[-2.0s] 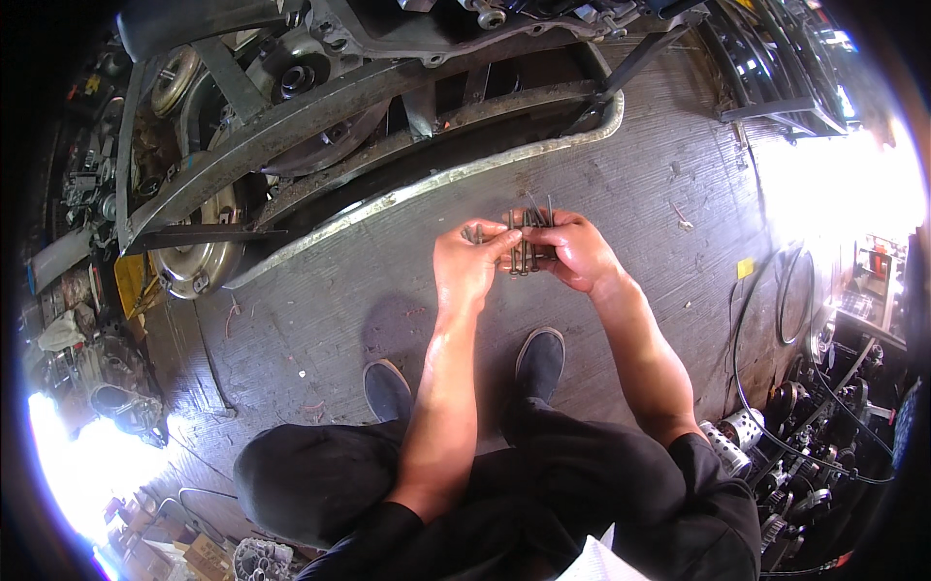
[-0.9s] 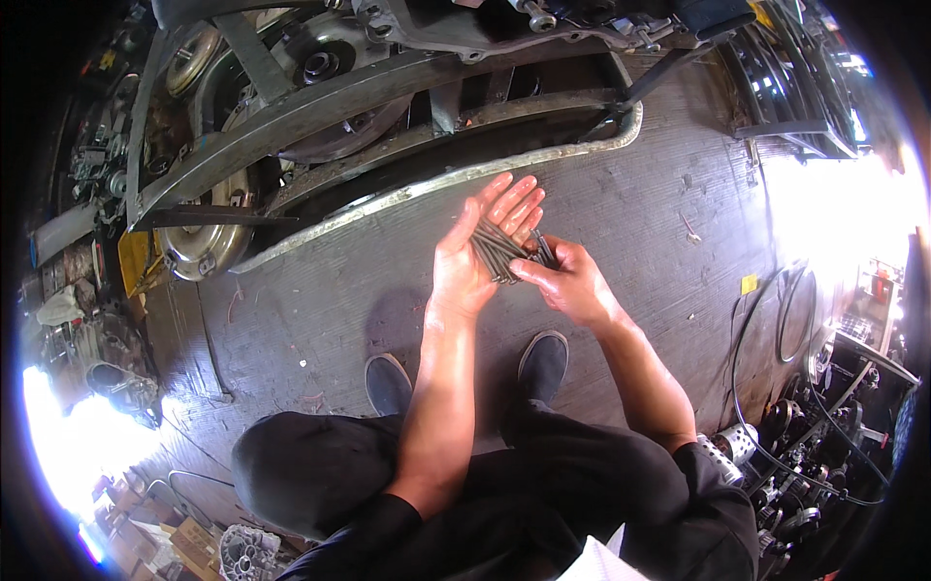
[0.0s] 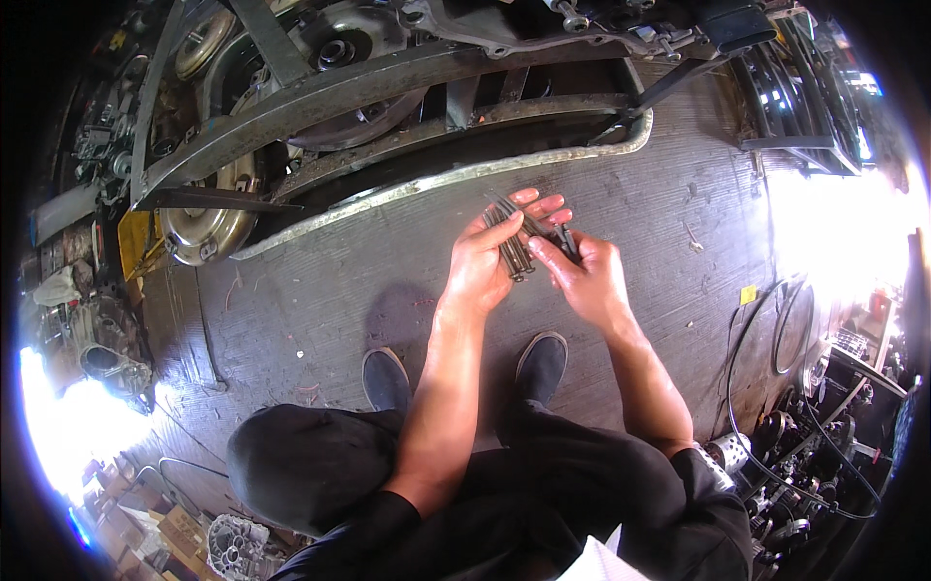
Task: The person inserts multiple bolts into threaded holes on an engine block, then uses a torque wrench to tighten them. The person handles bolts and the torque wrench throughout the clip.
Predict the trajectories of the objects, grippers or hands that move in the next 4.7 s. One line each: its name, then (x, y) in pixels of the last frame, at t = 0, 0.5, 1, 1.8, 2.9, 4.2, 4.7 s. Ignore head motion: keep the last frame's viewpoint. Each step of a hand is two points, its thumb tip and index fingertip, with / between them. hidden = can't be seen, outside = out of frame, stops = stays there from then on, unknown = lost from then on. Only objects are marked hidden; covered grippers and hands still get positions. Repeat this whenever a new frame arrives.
bunch of short dark bolts: (567, 244) (575, 247) (585, 256) (804, 246) hidden hidden hidden
long steel bolt: hidden (524, 220) (526, 223) (756, 182) hidden hidden hidden
left hand: (516, 208)/(535, 191) (518, 211)/(536, 199) (516, 211)/(538, 199) (513, 217)/(530, 208) (520, 221)/(535, 209) (528, 220)/(546, 211) (527, 216)/(552, 203)
right hand: (534, 245)/(545, 263) (554, 249)/(555, 230) (556, 257)/(559, 239) (754, 207)/(767, 193) unknown

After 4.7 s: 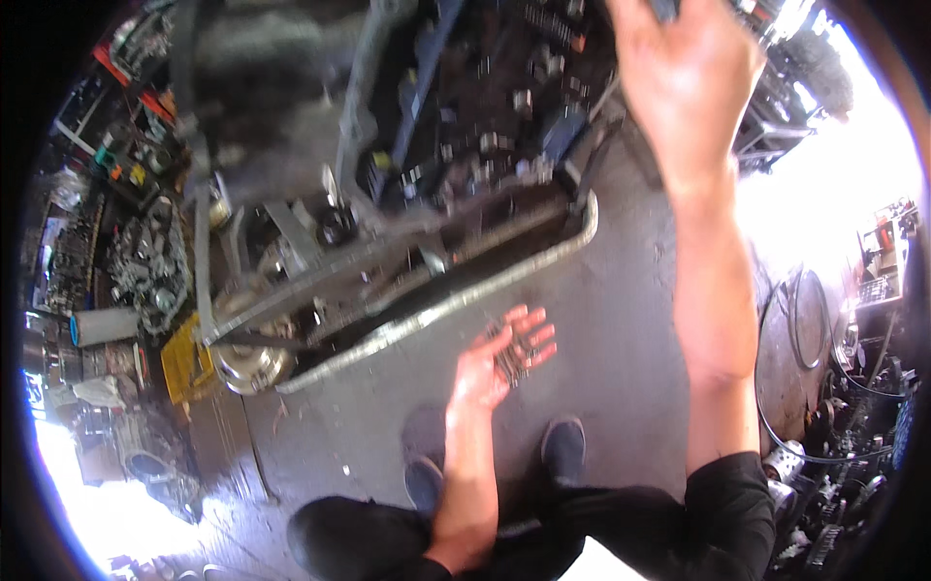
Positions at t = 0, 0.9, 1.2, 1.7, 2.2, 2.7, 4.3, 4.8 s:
bunch of short dark bolts: (665, 9) (544, 352) (550, 358) (764, 214) (782, 84) outside outside (805, 137)
long steel bolt: hidden (511, 331) (512, 331) (663, 141) outside outside outside (688, 21)
right hand: outside (543, 358)/(533, 345) (545, 356)/(535, 347) (718, 211)/(702, 183) (739, 48)/(710, 23) outside outside (752, 75)/(748, 50)

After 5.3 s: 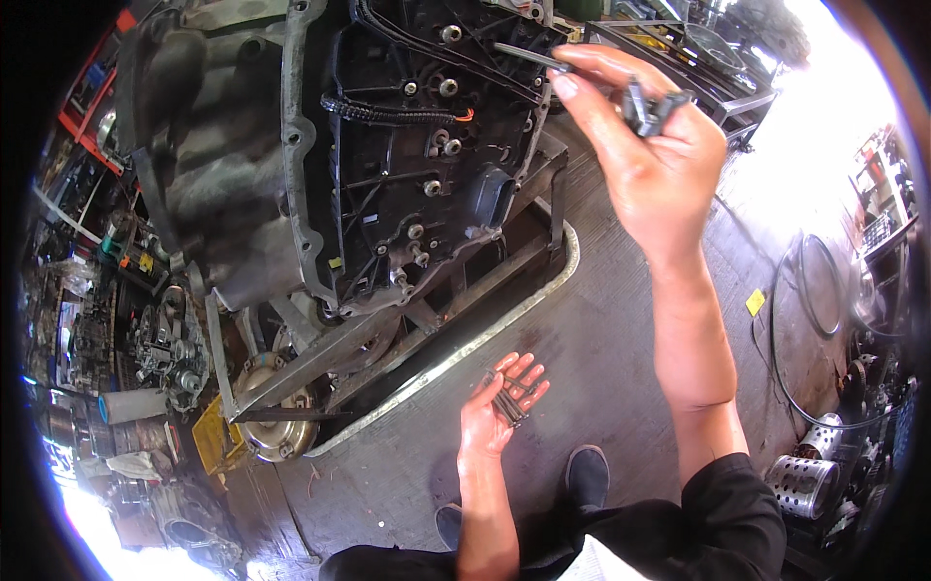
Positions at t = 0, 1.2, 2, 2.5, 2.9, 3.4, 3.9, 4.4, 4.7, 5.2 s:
bunch of short dark bolts: (650, 110) (580, 65) (588, 349) (592, 333) (600, 328) (603, 320) (596, 343) (556, 399) (558, 399) (562, 409)
long steel bolt: (531, 57) (509, 42) (488, 298) (490, 280) (497, 268) (516, 262) (501, 309) (514, 367) stops
right hand: (570, 84)/(574, 54) (517, 52)/(528, 27) (524, 339)/(535, 319) (531, 317)/(544, 302) (540, 315)/(551, 296) (543, 309)/(561, 290) (546, 346)/(550, 330) (552, 398)/(543, 392) (552, 402)/(533, 390) (543, 409)/(532, 402)

